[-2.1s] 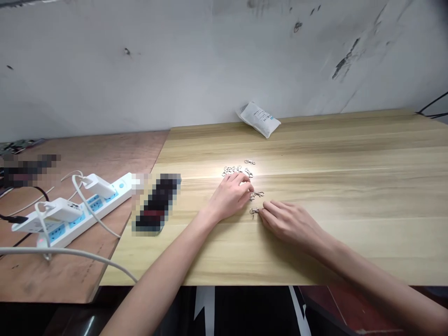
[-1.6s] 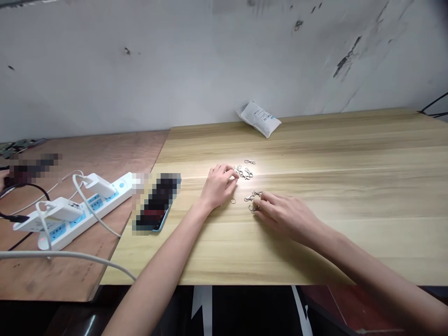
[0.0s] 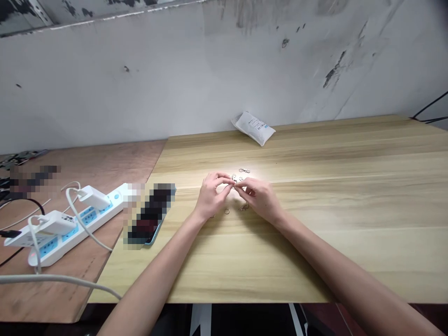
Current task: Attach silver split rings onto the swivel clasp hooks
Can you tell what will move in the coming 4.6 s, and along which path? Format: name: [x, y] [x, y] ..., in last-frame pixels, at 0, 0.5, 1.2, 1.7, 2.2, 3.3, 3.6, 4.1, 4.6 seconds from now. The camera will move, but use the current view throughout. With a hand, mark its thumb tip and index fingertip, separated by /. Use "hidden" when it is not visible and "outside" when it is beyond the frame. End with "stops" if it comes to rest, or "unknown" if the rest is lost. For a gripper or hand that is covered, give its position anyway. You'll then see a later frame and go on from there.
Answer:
left hand: [232, 186]/[236, 186] [231, 185]/[234, 185] [232, 186]/[234, 188] [233, 188]/[235, 190] [231, 187]/[233, 190] [225, 190]/[228, 192] [221, 195]/[223, 198] [218, 202]/[218, 205] [228, 241]/[229, 210]
right hand: [238, 188]/[234, 190] [238, 187]/[239, 191] [236, 193]/[238, 196] [238, 195]/[240, 199] [237, 197]/[244, 200] [233, 198]/[226, 203] [239, 204]/[237, 207] [233, 219]/[230, 195] [241, 202]/[240, 185]

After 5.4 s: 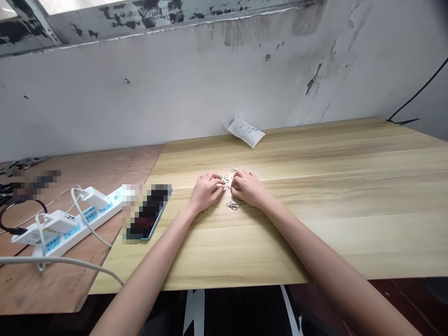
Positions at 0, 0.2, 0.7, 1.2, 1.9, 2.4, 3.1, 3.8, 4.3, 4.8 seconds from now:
right hand: [234, 187]/[232, 188] [234, 186]/[232, 188] [229, 184]/[230, 186] [230, 181]/[229, 183] [230, 181]/[228, 182] [228, 183]/[222, 183] [228, 186]/[226, 184] [228, 182]/[227, 184] [227, 185]/[227, 191] [224, 184]/[223, 192]

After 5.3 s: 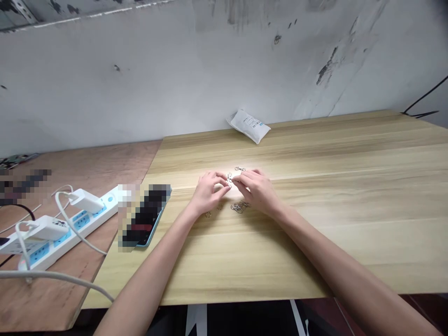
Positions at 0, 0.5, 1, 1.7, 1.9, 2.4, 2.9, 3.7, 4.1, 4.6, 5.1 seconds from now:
silver swivel clasp hook: hidden hidden hidden [246, 186] [242, 187] [238, 193] [236, 188] stops
silver swivel clasp hook: [232, 181] [241, 188] hidden hidden hidden hidden hidden hidden hidden hidden hidden
left hand: [231, 188]/[230, 190] [220, 196]/[219, 198] [228, 197]/[225, 199] [226, 194]/[224, 198] [227, 194]/[224, 198] [229, 194]/[233, 194] [235, 193]/[237, 193] [234, 188]/[235, 186] [236, 189]/[237, 188] [236, 190]/[238, 191] [234, 190]/[236, 193]
right hand: [236, 180]/[234, 184] [241, 190]/[242, 195] [238, 181]/[239, 183] [251, 186]/[245, 187] [247, 185]/[244, 188] [242, 195]/[241, 195] [236, 186]/[237, 188] stops

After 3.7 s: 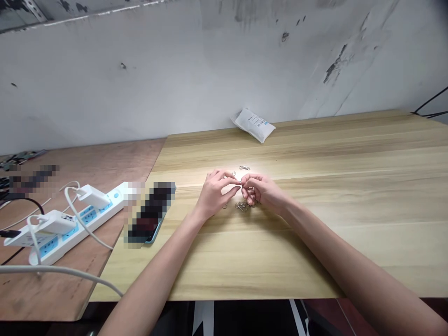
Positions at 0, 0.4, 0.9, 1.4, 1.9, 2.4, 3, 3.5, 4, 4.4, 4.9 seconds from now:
silver swivel clasp hook: [242, 186] [242, 187] [243, 187] [242, 189] [235, 181] [236, 182] [237, 185] [236, 183] [235, 184] [237, 182] [247, 195]
left hand: [238, 187]/[240, 186] [240, 188]/[242, 188] [240, 190]/[242, 191] [238, 190]/[241, 192] [229, 183]/[230, 184] [230, 182]/[231, 183] [234, 185]/[235, 186] [234, 187]/[236, 187] [231, 183]/[233, 184] [226, 179]/[227, 181] [223, 201]/[221, 204]
right hand: [242, 184]/[243, 186] [242, 185]/[245, 186] [242, 185]/[245, 184] [241, 185]/[243, 185] [237, 186]/[236, 184] [242, 184]/[236, 187] [240, 188]/[236, 190] [242, 186]/[232, 182] [235, 187]/[235, 190] [240, 188]/[236, 182] [250, 196]/[244, 199]

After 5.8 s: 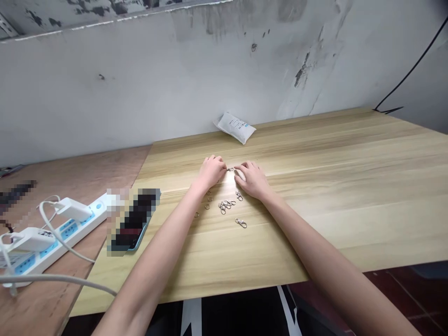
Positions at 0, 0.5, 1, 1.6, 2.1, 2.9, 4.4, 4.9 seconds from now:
silver swivel clasp hook: [231, 169] [221, 181] [219, 183] [218, 181] [216, 183] [225, 180] hidden hidden
left hand: [226, 169]/[227, 172] [222, 177]/[223, 174] [219, 179]/[220, 179] [219, 182]/[220, 185] [213, 180]/[215, 181] [214, 194]/[215, 197] [221, 186]/[221, 186] [217, 187]/[217, 188]
right hand: [236, 175]/[234, 169] [222, 179]/[217, 182] [221, 181]/[218, 188] [221, 181]/[219, 184] [219, 184]/[218, 186] [227, 182]/[224, 184] [222, 185]/[220, 189] [220, 188]/[222, 192]

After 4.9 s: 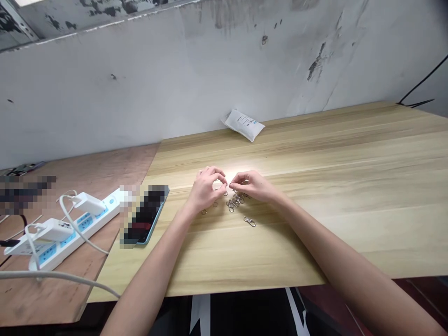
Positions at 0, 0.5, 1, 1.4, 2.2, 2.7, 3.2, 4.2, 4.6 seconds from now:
left hand: [225, 185]/[225, 186] [223, 182]/[224, 182] [225, 185]/[225, 187] [222, 182]/[223, 184] [222, 182]/[223, 184] [221, 192]/[224, 191] [214, 202]/[215, 203] [217, 196]/[224, 193] [216, 196]/[221, 192]
right hand: [228, 186]/[230, 190] [227, 185]/[227, 184] [231, 179]/[227, 182] [230, 189]/[225, 190] [232, 191]/[233, 197] [242, 185]/[249, 188] [228, 194]/[220, 189] [232, 197]/[225, 191] [234, 195]/[234, 198]

